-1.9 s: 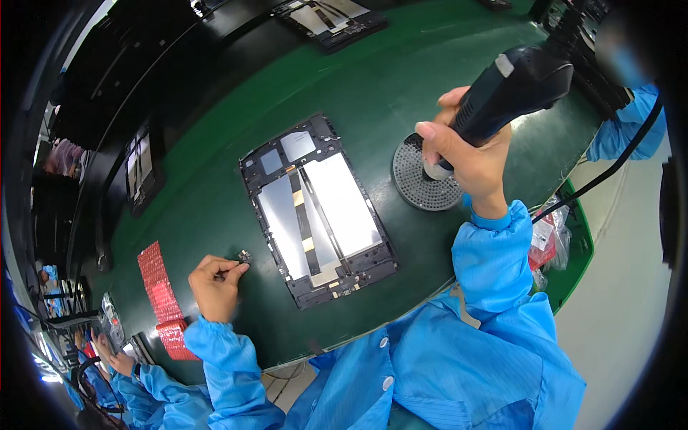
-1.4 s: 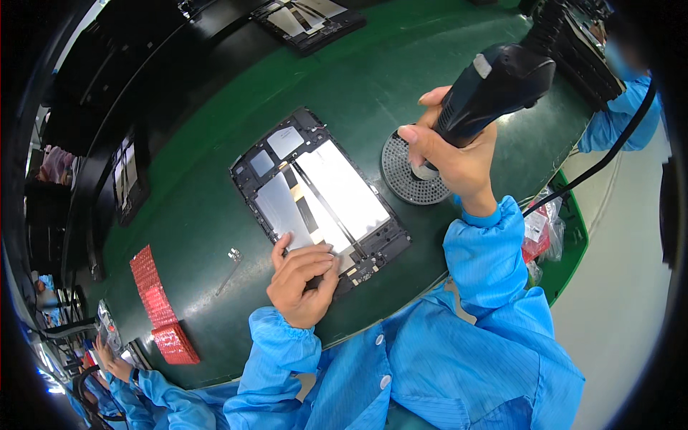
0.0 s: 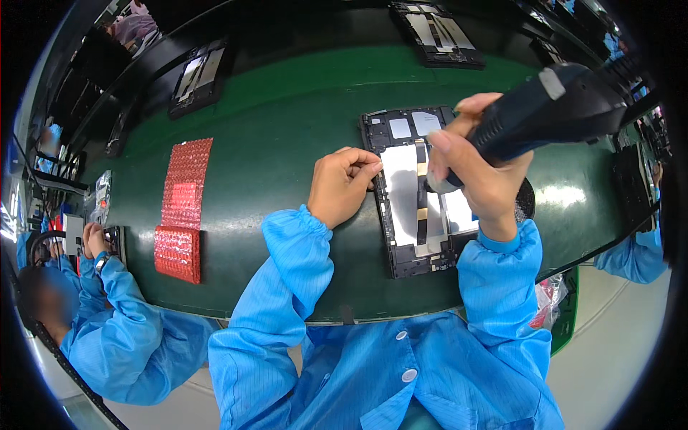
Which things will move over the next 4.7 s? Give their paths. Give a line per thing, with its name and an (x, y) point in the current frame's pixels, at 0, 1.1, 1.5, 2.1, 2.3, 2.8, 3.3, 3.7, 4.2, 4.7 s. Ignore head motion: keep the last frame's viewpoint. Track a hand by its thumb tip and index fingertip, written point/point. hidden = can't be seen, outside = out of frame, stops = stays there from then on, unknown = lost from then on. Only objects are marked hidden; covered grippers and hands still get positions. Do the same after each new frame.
black electric screwdriver: (521, 116) (432, 88) (477, 93) (580, 178) (576, 177) (567, 174) (474, 68) (412, 58) (408, 58) (408, 68)
tiny circuit board piece: (322, 191) (322, 191) (322, 191) (336, 202) (337, 200) (364, 196) stops
left hand: (379, 167)/(378, 165) (359, 157)/(358, 158) (319, 199)/(308, 184) (316, 208)/(311, 203) (311, 207)/(303, 202) (310, 209)/(308, 200) (359, 207)/(355, 205) (346, 178)/(347, 172) (341, 175)/(344, 168) (339, 191)/(344, 177)
right hand: (433, 136)/(454, 105) (353, 130)/(366, 108) (391, 123)/(411, 86) (532, 171)/(547, 159) (525, 172)/(540, 158) (516, 171)/(532, 159) (394, 98)/(411, 66) (347, 101)/(361, 76) (346, 104)/(360, 80) (341, 114)/(355, 91)

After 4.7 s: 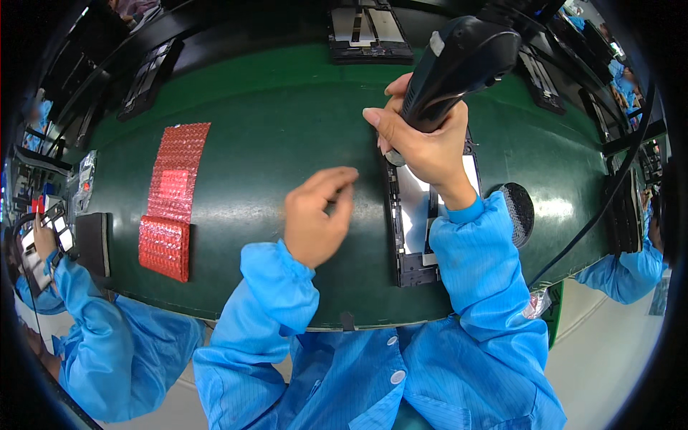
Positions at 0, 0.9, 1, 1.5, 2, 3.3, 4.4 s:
black electric screwdriver: (446, 77) (534, 134) (544, 159) (489, 177) (459, 169) (580, 206) (581, 206)
open tablet assembly: (428, 200) (415, 167) (423, 147) (392, 48) (339, 40) stops
open tablet assembly: (367, 32) (367, 32) (367, 32) (367, 32) (319, 22) (455, 203) (433, 204)
left hand: (349, 193)/(356, 178) (368, 226)/(391, 213) (381, 197)/(402, 184) (396, 82)/(407, 64) (286, 56)/(290, 48) (424, 287)/(443, 274) (385, 212)/(381, 205)
right hand: (370, 114)/(387, 91) (559, 156)/(483, 106) (564, 187)/(492, 127) (497, 200)/(462, 183) (474, 207)/(455, 160) (591, 225)/(557, 177) (605, 235)/(552, 167)

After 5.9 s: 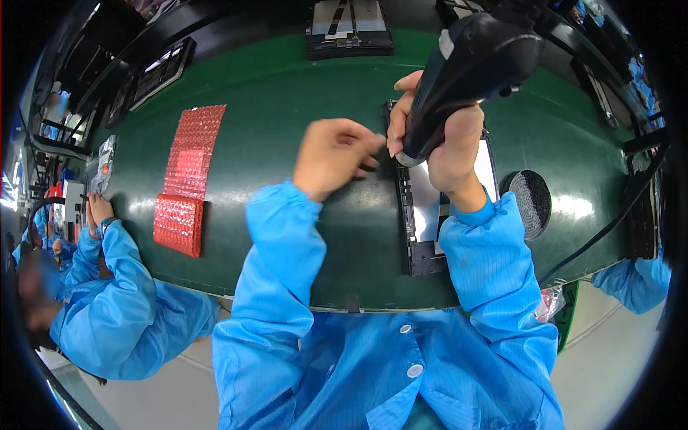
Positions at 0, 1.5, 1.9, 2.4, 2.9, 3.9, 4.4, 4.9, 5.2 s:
black electric screwdriver: (457, 81) (595, 199) (588, 214) (515, 78) (463, 60) (546, 91) (594, 181) (514, 168) (509, 164)
open tablet assembly: (441, 188) (441, 188) (441, 188) (441, 188) (441, 188) (441, 185) (478, 143) (507, 53) (500, 39)
tiny circuit board piece: hidden (338, 175) (405, 209) (396, 201) hidden hidden hidden hidden hidden
left hand: (375, 144)/(373, 144) (315, 173)/(311, 166) (388, 213)/(385, 203) (385, 200)/(388, 193) (330, 167)/(324, 166) (422, 287)/(431, 253) (386, 169)/(411, 161) (474, 90)/(475, 74) (411, 57)/(423, 40)
right hand: (469, 111)/(398, 85) (606, 227)/(561, 165) (612, 219)/(579, 167) (567, 102)/(451, 50) (507, 67)/(407, 49) (599, 129)/(485, 50) (616, 209)/(552, 137) (534, 201)/(485, 176) (528, 195)/(493, 171)

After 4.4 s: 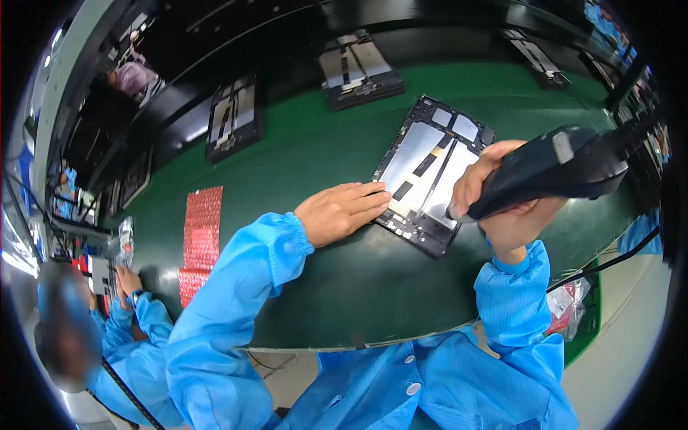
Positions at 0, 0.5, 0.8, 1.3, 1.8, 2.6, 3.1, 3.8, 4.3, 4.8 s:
black electric screwdriver: (543, 172) (456, 192) (446, 192) (449, 173) (579, 144) (575, 173) (569, 170) (525, 154) (398, 132) (386, 133)
open tablet assembly: (432, 174) (425, 77) (353, 70) stops
open tablet assembly: (358, 70) (358, 70) (358, 70) (342, 56) (395, 180) (430, 221) (420, 223) stops
left hand: (363, 218)/(383, 205) (433, 116)/(430, 99) (369, 104)/(375, 84) (294, 91)/(295, 74) (331, 239)/(343, 211) (410, 277)/(419, 272) (361, 258)/(359, 251) (374, 204)/(370, 202) (377, 204)/(372, 205) (371, 205)/(371, 207)
right hand: (577, 189)/(487, 147) (477, 218)/(433, 207) (466, 216)/(435, 202) (476, 200)/(441, 198) (592, 154)/(541, 132) (589, 185)/(542, 158) (584, 184)/(539, 156) (579, 182)/(461, 129) (433, 140)/(355, 132) (414, 148)/(347, 138)

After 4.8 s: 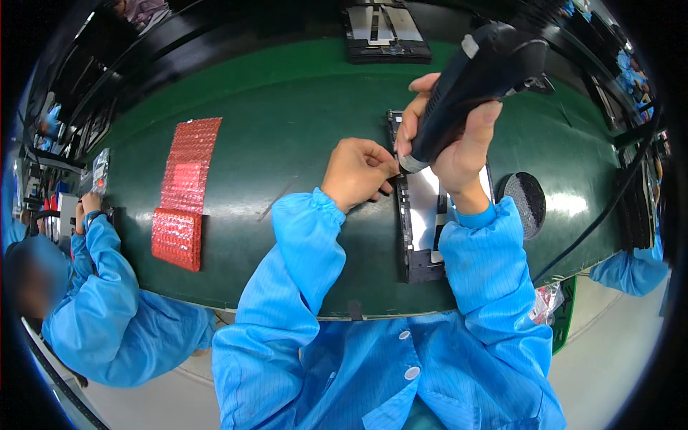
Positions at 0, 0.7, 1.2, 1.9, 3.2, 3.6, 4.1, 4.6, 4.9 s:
black electric screwdriver: (468, 91) (475, 96) (476, 98) (471, 94) (574, 150) (566, 163) (580, 179) (606, 184) (595, 174)
red bubble wrap package: (184, 193) (190, 193) (181, 198) (209, 166) stops
panel of small circuit boards: hidden hidden (191, 220) (203, 202) (272, 186) (331, 188) (330, 190) (324, 193) (324, 193)
strip of small circuit boards: hidden hidden hidden hidden hidden hidden hidden (284, 156) (264, 182)
left hand: (397, 166)/(395, 168) (172, 238)/(189, 193) (170, 246)/(166, 224) (194, 217)/(199, 182) (267, 179)/(262, 169) (339, 181)/(337, 167) (338, 180)/(329, 166) (289, 166)/(286, 157) (277, 182)/(273, 152)
right hand: (505, 114)/(412, 85) (398, 127)/(416, 92) (399, 123)/(416, 82) (395, 121)/(413, 97) (509, 141)/(528, 123) (503, 157)/(524, 139) (513, 172)/(537, 151) (567, 166)/(579, 154) (554, 162)/(567, 154)

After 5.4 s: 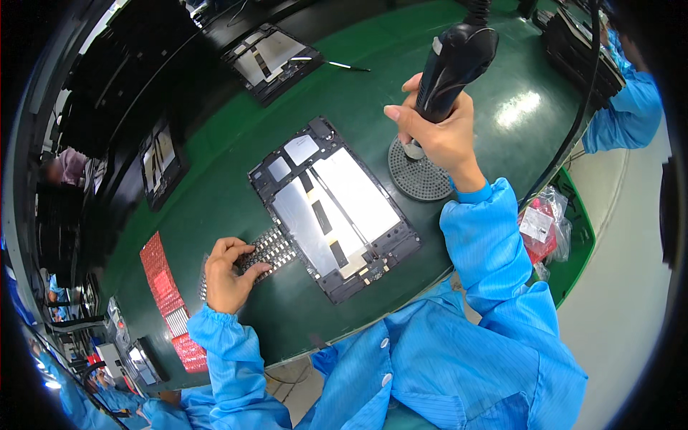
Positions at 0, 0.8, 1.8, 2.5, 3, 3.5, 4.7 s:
black electric screwdriver: (449, 77) (263, 115) (246, 151) (468, 174) (520, 213) (477, 218) (352, 165)
open tablet assembly: (333, 210) (326, 216) (331, 219) (308, 229) (316, 226) (232, 238) (149, 172)
left hand: (263, 268)/(249, 250) (384, 296)/(377, 266) (390, 295)/(383, 262) (350, 333)/(342, 313) (343, 301)/(337, 274) (233, 290)/(220, 267) (192, 109)/(181, 116)
right hand: (390, 111)/(406, 90) (232, 196)/(227, 160) (229, 213)/(225, 183) (443, 246)/(432, 190) (494, 281)/(477, 246) (472, 289)/(434, 219) (335, 240)/(304, 197)

